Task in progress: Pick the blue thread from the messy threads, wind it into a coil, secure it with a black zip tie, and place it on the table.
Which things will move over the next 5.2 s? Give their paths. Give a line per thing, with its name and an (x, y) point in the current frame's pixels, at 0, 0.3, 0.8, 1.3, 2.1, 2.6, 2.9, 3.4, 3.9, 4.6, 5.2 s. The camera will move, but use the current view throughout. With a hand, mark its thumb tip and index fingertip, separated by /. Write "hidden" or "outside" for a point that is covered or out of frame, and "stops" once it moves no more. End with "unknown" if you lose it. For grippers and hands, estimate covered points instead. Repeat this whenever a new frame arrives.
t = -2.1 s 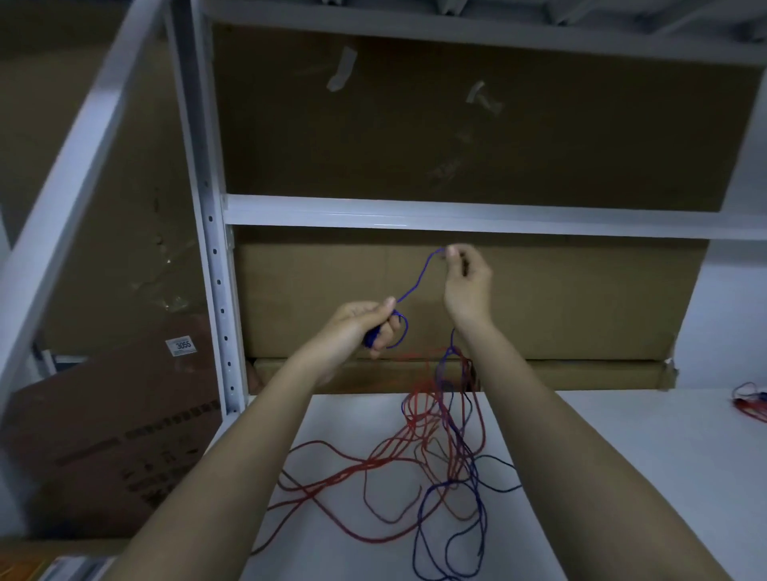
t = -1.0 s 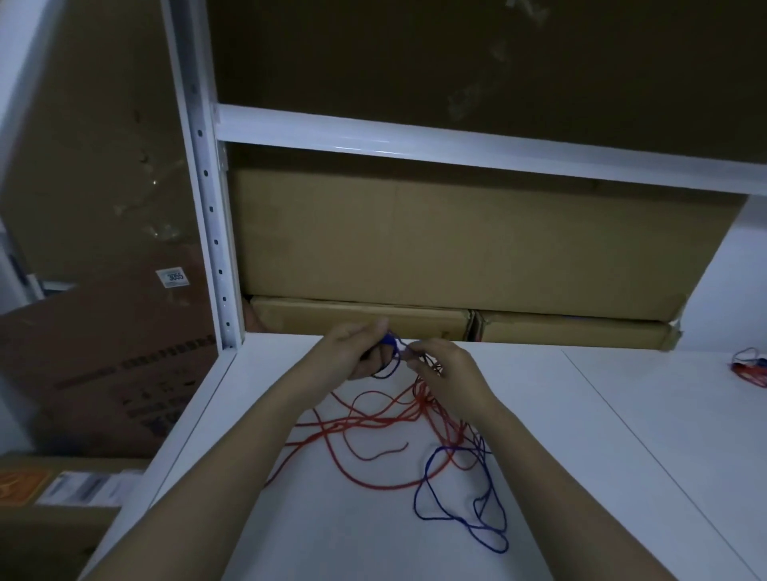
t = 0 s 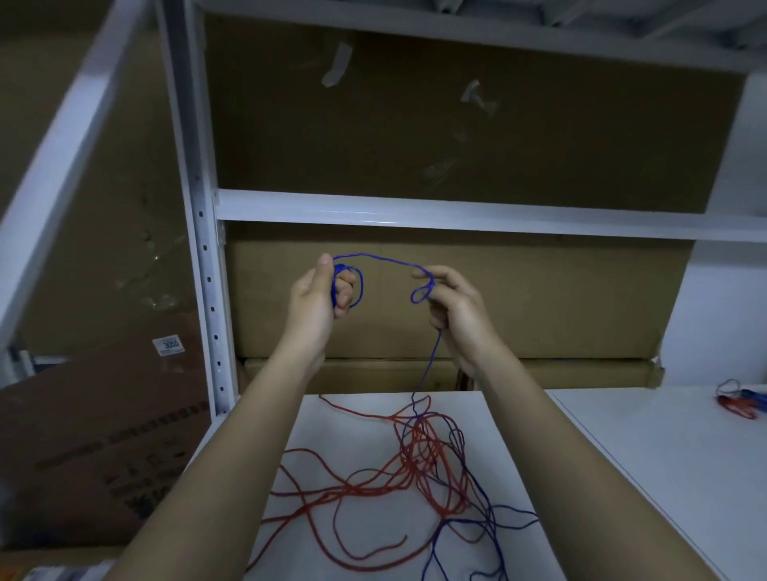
blue thread: (349, 280) (342, 295) (329, 338) (287, 350) (351, 380) (343, 219) (331, 139) (348, 155) (361, 235) (367, 297) (366, 309)
left hand: (323, 255)/(352, 280) (320, 268)/(344, 298) (311, 311)/(331, 335) (275, 341)/(295, 324) (365, 376)/(357, 402) (354, 208)/(359, 228) (343, 122)/(350, 149) (362, 136)/(365, 170) (368, 220)/(373, 249) (363, 275)/(373, 296) (359, 290)/(364, 308)
right hand: (424, 289)/(415, 277) (404, 338)/(385, 349) (392, 365)/(388, 379) (365, 434)/(395, 465) (432, 327)/(429, 350) (383, 293)/(379, 296) (423, 185)/(416, 185) (410, 222)/(427, 246) (419, 244)/(401, 245) (383, 269)/(352, 285) (375, 288)/(361, 298)

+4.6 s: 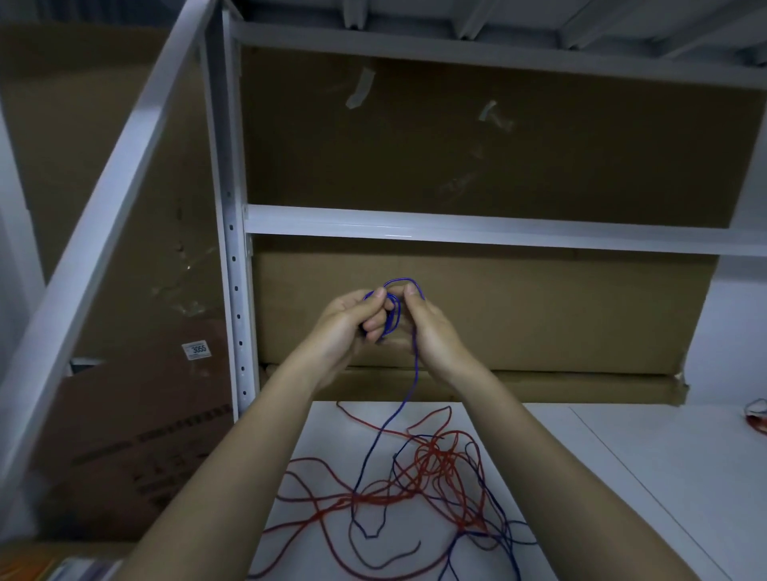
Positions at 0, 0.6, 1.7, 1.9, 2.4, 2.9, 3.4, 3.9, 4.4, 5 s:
blue thread: (387, 310) (385, 321) (382, 320) (383, 320) (364, 312) (395, 342) (389, 318) (421, 411) (385, 374) (408, 490)
left hand: (383, 289)/(393, 309) (379, 303)/(384, 321) (374, 295)/(384, 318) (376, 295)/(388, 314) (365, 298)/(367, 315) (389, 311)/(395, 344) (391, 313)/(393, 326) (429, 377)/(415, 414) (372, 356)/(394, 372) (402, 485)/(400, 502)
right hand: (402, 284)/(373, 298) (395, 302)/(382, 311) (400, 301)/(388, 316) (410, 301)/(401, 317) (374, 363)/(380, 361) (416, 322)/(405, 328) (405, 371)/(400, 364) (441, 387)/(427, 384) (397, 425)/(385, 418) (439, 545)/(435, 560)

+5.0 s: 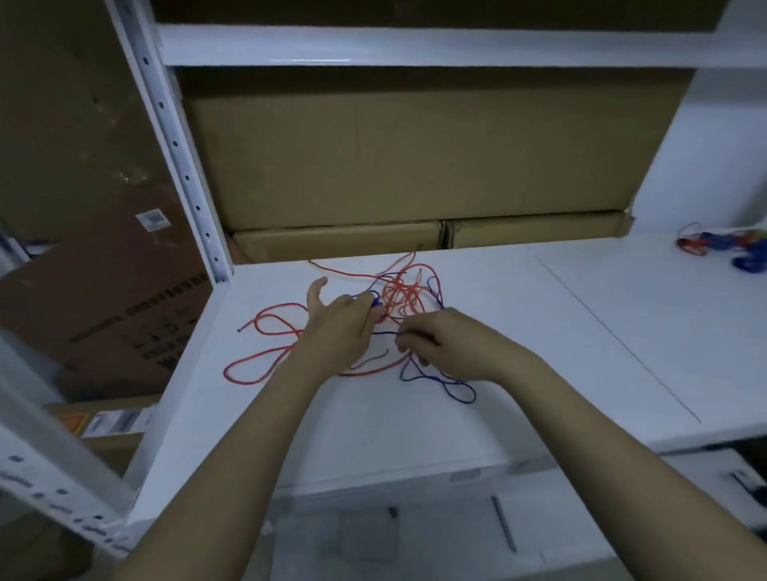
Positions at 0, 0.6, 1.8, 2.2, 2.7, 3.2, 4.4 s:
blue thread: (373, 301) (681, 321) outside outside outside outside outside
left hand: (368, 300)/(367, 312) (660, 282)/(675, 326) outside outside outside outside outside
right hand: (399, 333)/(397, 345) (715, 303)/(678, 295) outside outside outside outside outside

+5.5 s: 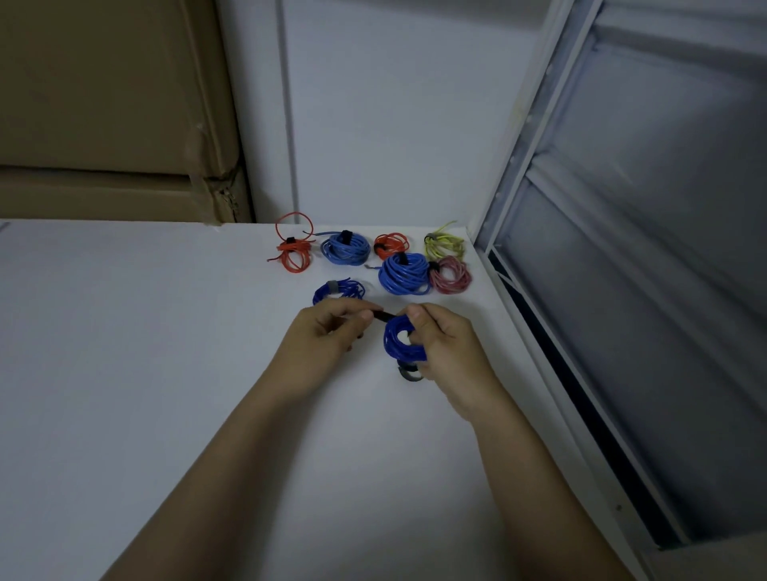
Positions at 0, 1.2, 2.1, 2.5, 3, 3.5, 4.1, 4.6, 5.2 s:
blue thread: (405, 339) (372, 361) (372, 352) (374, 348) (378, 353) (384, 347) (387, 329) (391, 305) (377, 297)
black tie strap: (382, 315) (361, 332) (357, 320) (353, 313) (357, 319) (366, 311) (392, 291) (391, 252) (382, 259)
left hand: (365, 313)/(382, 308) (360, 318)/(348, 326) (366, 326)/(367, 316) (360, 321)/(364, 309) (366, 325)/(368, 315) (374, 327)/(377, 304) (379, 300)/(375, 276) (369, 278)/(383, 275) (364, 251)/(332, 241)
right hand: (407, 304)/(392, 321) (373, 322)/(367, 338) (386, 327)/(366, 328) (381, 339)/(359, 310) (373, 331)/(369, 328) (378, 325)/(383, 308) (390, 293)/(383, 280) (385, 252)/(378, 243) (380, 271)/(379, 247)

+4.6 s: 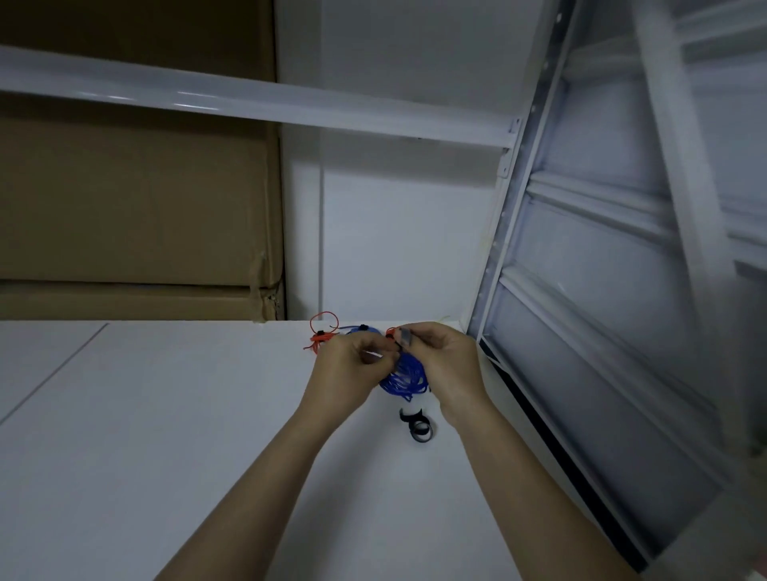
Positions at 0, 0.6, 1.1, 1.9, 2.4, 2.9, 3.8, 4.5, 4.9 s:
blue thread: (404, 374) (395, 366) (401, 362) (410, 396) (394, 402) (349, 401) (271, 348) (278, 346) (278, 346)
black tie strap: (403, 338) (398, 342) (402, 332) (411, 362) (399, 379) (349, 379) (254, 337) hidden hidden
left hand: (388, 355)/(398, 353) (386, 337)/(367, 330) (391, 324)/(382, 333) (403, 362)/(412, 375) (395, 374)/(397, 378) (341, 384)/(344, 379) (258, 335)/(261, 335) (267, 326)/(261, 321) (161, 310)/(148, 297)
right hand: (398, 338)/(394, 332) (396, 349)/(396, 333) (405, 345)/(404, 330) (410, 386)/(410, 372) (388, 388)/(398, 375) (346, 395)/(356, 383) (321, 337)/(317, 315) (333, 338)/(329, 328) (288, 321)/(288, 304)

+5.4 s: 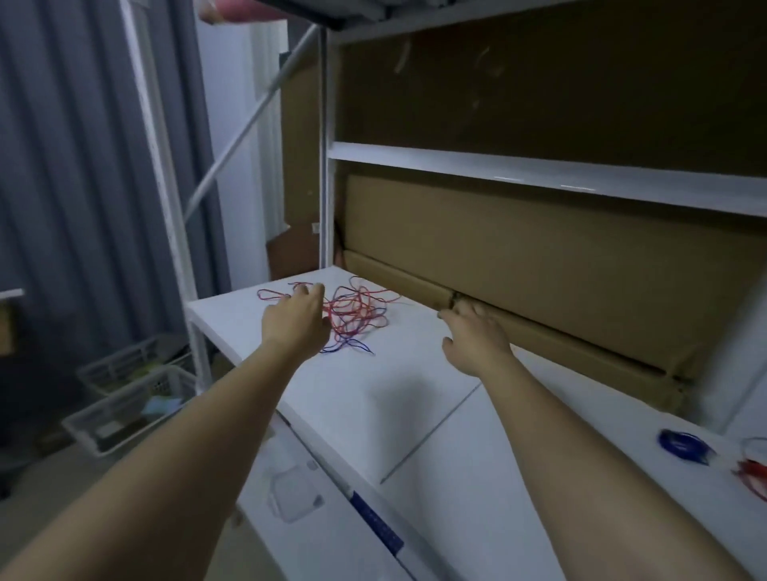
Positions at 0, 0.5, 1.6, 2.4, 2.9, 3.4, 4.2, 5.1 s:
blue thread: (350, 339) (350, 339) (336, 278) (323, 283) (349, 229) (358, 248) (332, 276) (351, 262)
left hand: (328, 312)/(319, 291) (252, 301)/(250, 282) (285, 220)/(289, 228) (295, 219)/(293, 224) (286, 198)/(305, 194) (296, 237)/(297, 232) (288, 261)/(286, 259) (297, 252)/(297, 250)
right hand: (447, 331)/(440, 307) (286, 322)/(298, 312) (314, 248)/(306, 247) (297, 231)/(299, 229) (311, 173)/(305, 173) (354, 207)/(348, 205) (323, 267)/(332, 250) (352, 223)/(344, 223)

